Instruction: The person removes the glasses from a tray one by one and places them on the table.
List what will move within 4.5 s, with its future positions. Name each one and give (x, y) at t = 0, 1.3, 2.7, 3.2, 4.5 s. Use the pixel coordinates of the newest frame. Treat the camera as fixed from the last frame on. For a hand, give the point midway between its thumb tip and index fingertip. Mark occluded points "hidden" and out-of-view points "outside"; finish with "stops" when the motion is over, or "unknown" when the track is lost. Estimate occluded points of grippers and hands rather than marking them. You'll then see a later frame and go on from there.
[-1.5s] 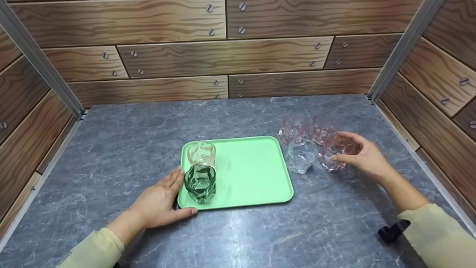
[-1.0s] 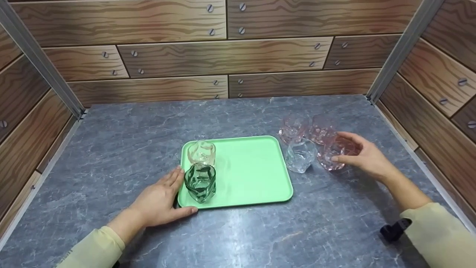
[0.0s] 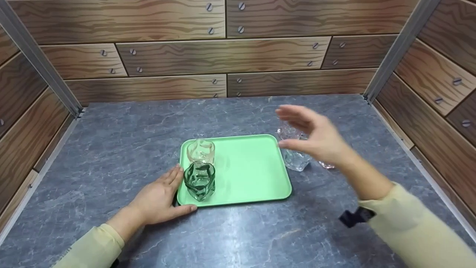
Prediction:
dark green glass: (199, 180) (200, 180) (217, 179) (255, 167) (311, 174)
right hand: (284, 131) (208, 177) (222, 174) (259, 163) (316, 171)

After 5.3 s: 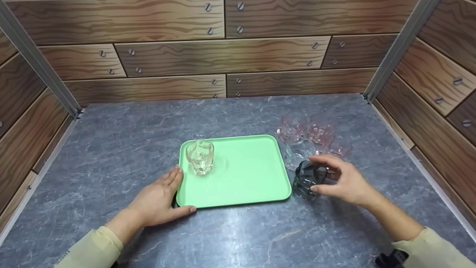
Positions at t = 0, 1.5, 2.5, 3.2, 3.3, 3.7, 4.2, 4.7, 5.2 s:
clear pale-tinted glass: (200, 157) (200, 157) (200, 157) (200, 157) (200, 157) (200, 157) (211, 146) (257, 133) (312, 141)
right hand: (315, 177) (317, 178) (267, 143) (208, 145) (206, 148) (205, 153) (214, 141) (260, 129) (313, 137)

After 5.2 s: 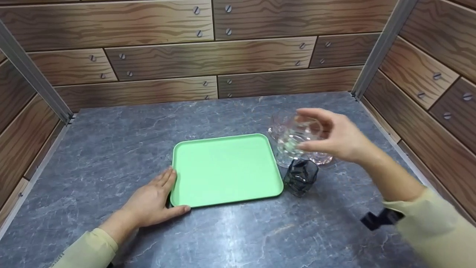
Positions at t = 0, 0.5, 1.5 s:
clear pale-tinted glass: (300, 136) (340, 148) (336, 175)
right hand: (302, 133) (339, 144) (337, 170)

